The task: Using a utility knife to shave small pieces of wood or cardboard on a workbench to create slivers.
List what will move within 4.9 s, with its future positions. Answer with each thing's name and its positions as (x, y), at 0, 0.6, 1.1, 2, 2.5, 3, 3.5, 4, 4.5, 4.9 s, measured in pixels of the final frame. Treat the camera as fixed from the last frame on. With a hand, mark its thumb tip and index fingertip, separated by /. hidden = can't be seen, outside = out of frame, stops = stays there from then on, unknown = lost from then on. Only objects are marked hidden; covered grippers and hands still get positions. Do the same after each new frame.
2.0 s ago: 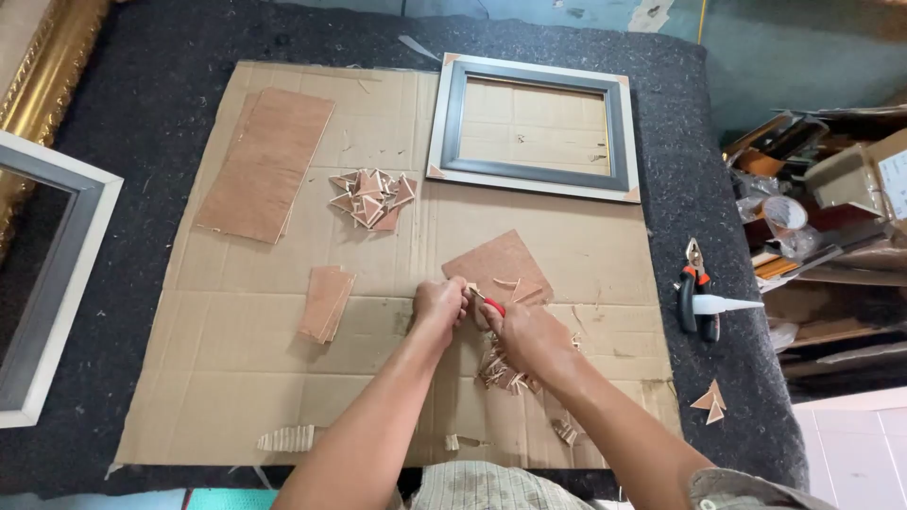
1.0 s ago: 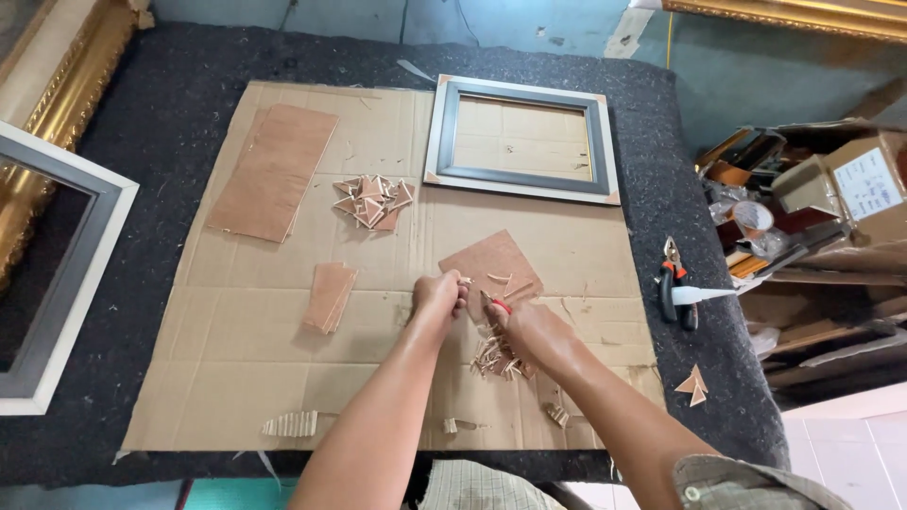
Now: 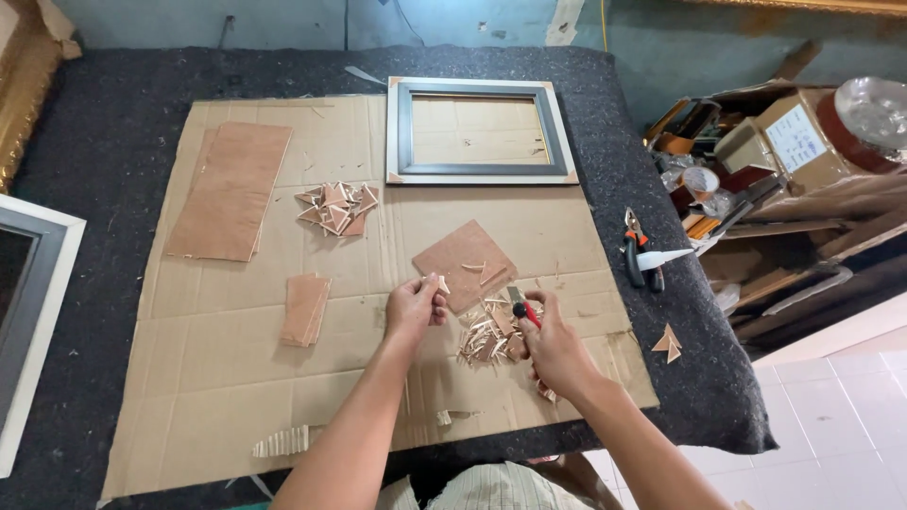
red utility knife: (527, 313) (538, 300) (543, 299) (548, 313) (556, 315) (571, 309) (568, 311) (566, 298) stops
small plywood triangle: (442, 285) (445, 289) (446, 290) (448, 291) (442, 287) (374, 215) hidden hidden hidden hidden
left hand: (434, 275)/(442, 291) (440, 280)/(445, 298) (442, 282)/(445, 301) (443, 282)/(447, 301) (446, 287)/(447, 301) (382, 223)/(382, 234) (336, 308)/(312, 273) (332, 333)/(294, 297) stops
right hand: (524, 321)/(526, 301) (528, 309)/(535, 290) (534, 307)/(526, 279) (540, 325)/(528, 295) (542, 323)/(550, 283) (557, 314)/(561, 295) (560, 317)/(562, 293) (564, 304)/(563, 284) (563, 303)/(562, 286) (559, 312)/(564, 290)

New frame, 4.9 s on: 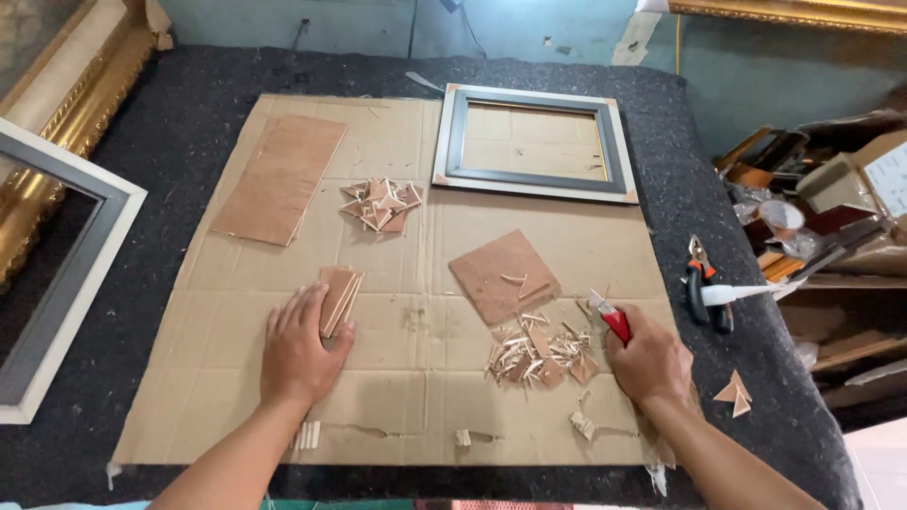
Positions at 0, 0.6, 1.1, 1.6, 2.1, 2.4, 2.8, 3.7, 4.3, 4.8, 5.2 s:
red utility knife: (614, 320) (623, 320) (624, 319) (628, 316) (625, 315) (624, 316) (622, 321) (625, 316) (625, 317) (624, 297) (538, 293)
small plywood piece: hidden hidden hidden hidden hidden hidden hidden (543, 280) (519, 286) (500, 291) (506, 288)
stack of short plywood strips: (337, 299) (337, 330) (340, 322) (339, 317) (337, 317) (336, 311) (343, 297) stops
left hand: (351, 328)/(324, 288) (352, 342)/(324, 305) (352, 337)/(327, 299) (351, 333)/(328, 296) (352, 336)/(324, 296) (347, 331)/(322, 298) (344, 325)/(333, 294) (471, 300)/(469, 279) (530, 310)/(537, 302) (502, 287)/(503, 292) (507, 287)/(506, 292)
right hand: (608, 334)/(614, 312) (619, 338)/(622, 318) (616, 335)/(621, 314) (616, 332)/(626, 310) (615, 331)/(623, 312) (616, 332)/(624, 315) (615, 332)/(622, 317) (619, 322)/(623, 306) (621, 322)/(625, 308) (616, 306)/(624, 310) (520, 307)/(528, 320)

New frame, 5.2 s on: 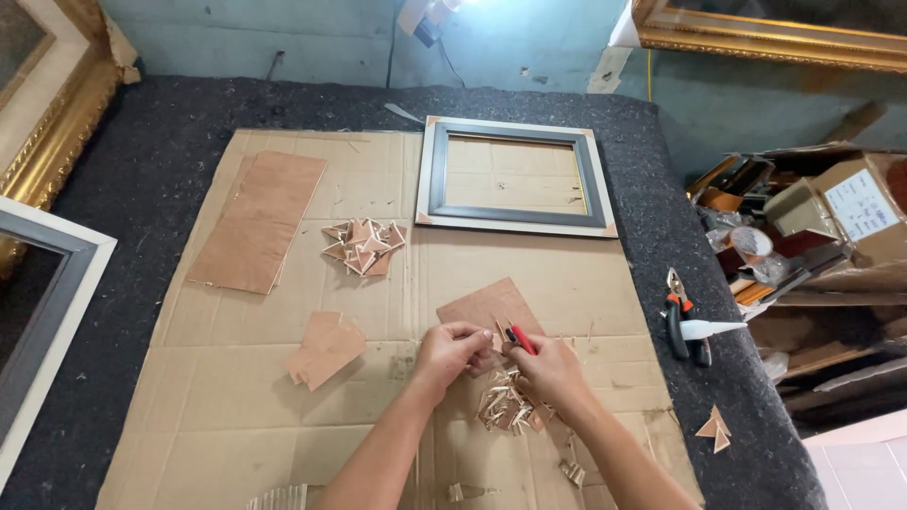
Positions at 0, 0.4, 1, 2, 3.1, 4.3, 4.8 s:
red utility knife: (522, 340) (515, 321) (511, 335) (519, 339) (516, 358) (509, 343) (528, 325)
left hand: (492, 334)/(491, 336) (488, 324)/(495, 341) (478, 327)/(477, 338) (494, 331)/(493, 346) (479, 318)/(492, 341) (481, 326)/(495, 338) (489, 322)/(491, 341)
right hand: (504, 356)/(511, 366) (495, 324)/(495, 344) (500, 356)/(506, 336) (507, 344)/(506, 342) (509, 357)/(524, 382) (502, 344)/(516, 365) (496, 324)/(509, 352)

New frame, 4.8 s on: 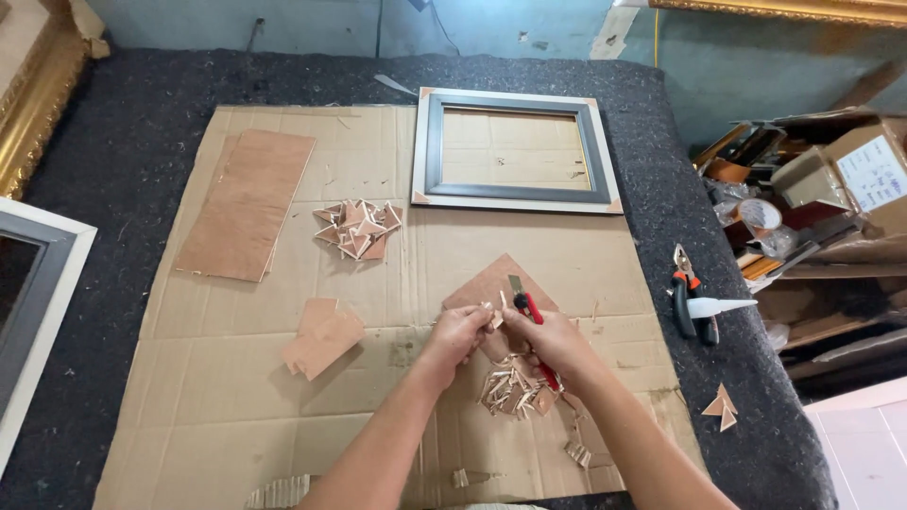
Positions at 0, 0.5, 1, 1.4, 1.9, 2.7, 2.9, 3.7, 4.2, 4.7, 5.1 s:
red utility knife: (531, 312) (515, 313) (522, 334) (518, 331) (505, 317) (533, 306) (540, 307) (592, 293) stops
small plywood piece: (493, 317) (489, 309) (486, 308) (486, 308) (485, 311) (495, 324) (499, 321) (461, 284) hidden hidden hidden
left hand: (490, 308)/(492, 328) (480, 315)/(480, 327) (475, 310)/(484, 323) (476, 309)/(483, 321) (477, 311)/(484, 323) (489, 316)/(485, 337) (491, 313)/(491, 332) (449, 299)/(462, 297) (352, 305)/(350, 302) (337, 370)/(319, 339) (340, 375)/(328, 359)
right hand: (498, 311)/(512, 340) (496, 315)/(512, 340) (506, 328)/(518, 347) (506, 331)/(518, 346) (499, 320)/(520, 338) (499, 318)/(510, 325) (510, 310)/(520, 312) (567, 301)/(595, 324) (575, 297)/(585, 310) (580, 302)/(590, 315) (577, 305)/(598, 326)

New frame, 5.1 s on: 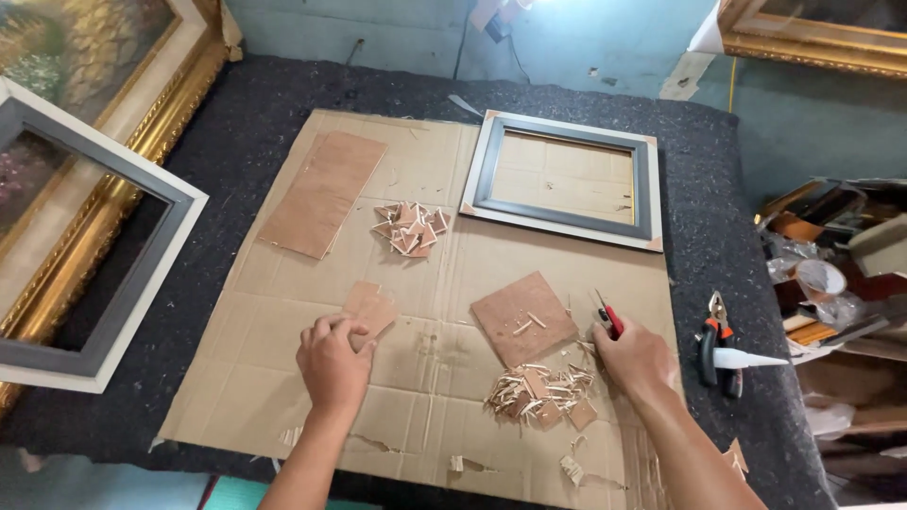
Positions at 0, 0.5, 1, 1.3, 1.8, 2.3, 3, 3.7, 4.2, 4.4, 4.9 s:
red utility knife: (611, 320) (609, 312) (606, 311) (607, 315) (606, 313) (605, 310) (539, 307) (540, 326) (550, 339) (570, 329) (558, 296)
short plywood strip: hidden hidden (429, 307) (523, 296) (523, 320) (521, 305) (517, 300) (526, 303) stops
left hand: (370, 348)/(362, 333) (388, 334)/(385, 312) (430, 321)/(428, 307) (511, 308)/(524, 302) (514, 336)/(527, 322) (507, 316)/(510, 311) (518, 315)/(509, 317) (517, 314)/(506, 316) (515, 314)/(507, 313) (517, 316)/(514, 311) (521, 311)/(532, 304)
right hand: (591, 327)/(610, 352) (573, 321)/(605, 345) (568, 323)/(604, 343) (567, 324)/(604, 345) (572, 327)/(604, 343) (574, 322)/(602, 336) (530, 305)/(540, 318) (531, 327)/(545, 349) (540, 335)/(549, 371) (553, 332)/(559, 362) (526, 310)/(535, 308)

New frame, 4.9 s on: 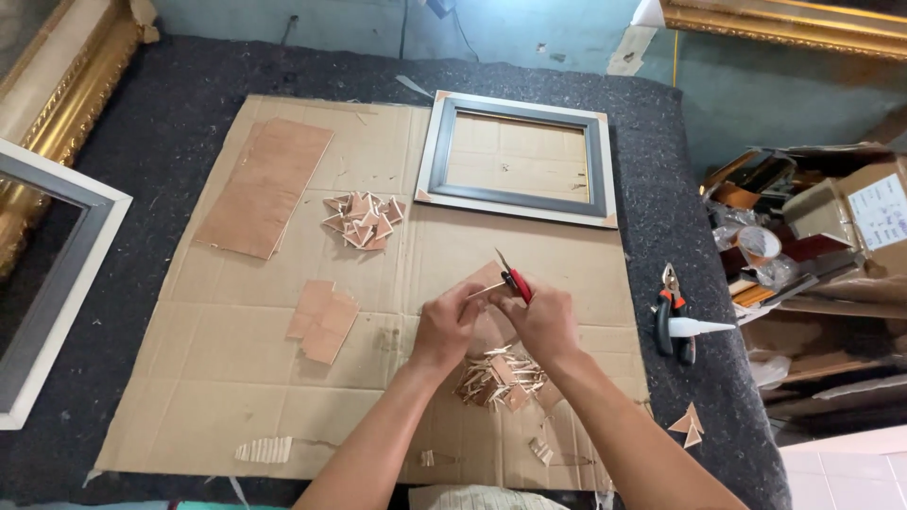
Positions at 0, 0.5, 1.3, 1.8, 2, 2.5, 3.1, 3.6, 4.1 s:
red utility knife: (517, 283) (531, 287) (497, 308) (492, 303) (496, 303) (492, 299) (497, 314) (505, 327) (533, 307)
short plywood strip: (486, 290) (471, 294) (475, 302) (473, 299) (475, 300) (474, 296) (479, 300) (483, 299) (499, 309)
left hand: (482, 303)/(492, 295) (471, 303)/(476, 285) (467, 320)/(467, 316) (470, 320)/(464, 316) (469, 320)/(464, 314) (470, 317)/(466, 317) (472, 315)/(465, 315) (473, 316)/(466, 313) (501, 321)/(508, 317)
right hand: (486, 300)/(495, 298) (508, 299)/(517, 311) (490, 310)/(500, 329) (482, 303)/(495, 319) (486, 307)/(500, 322) (480, 303)/(493, 321) (484, 318)/(503, 342) (496, 327)/(511, 353) (514, 319)/(519, 309)

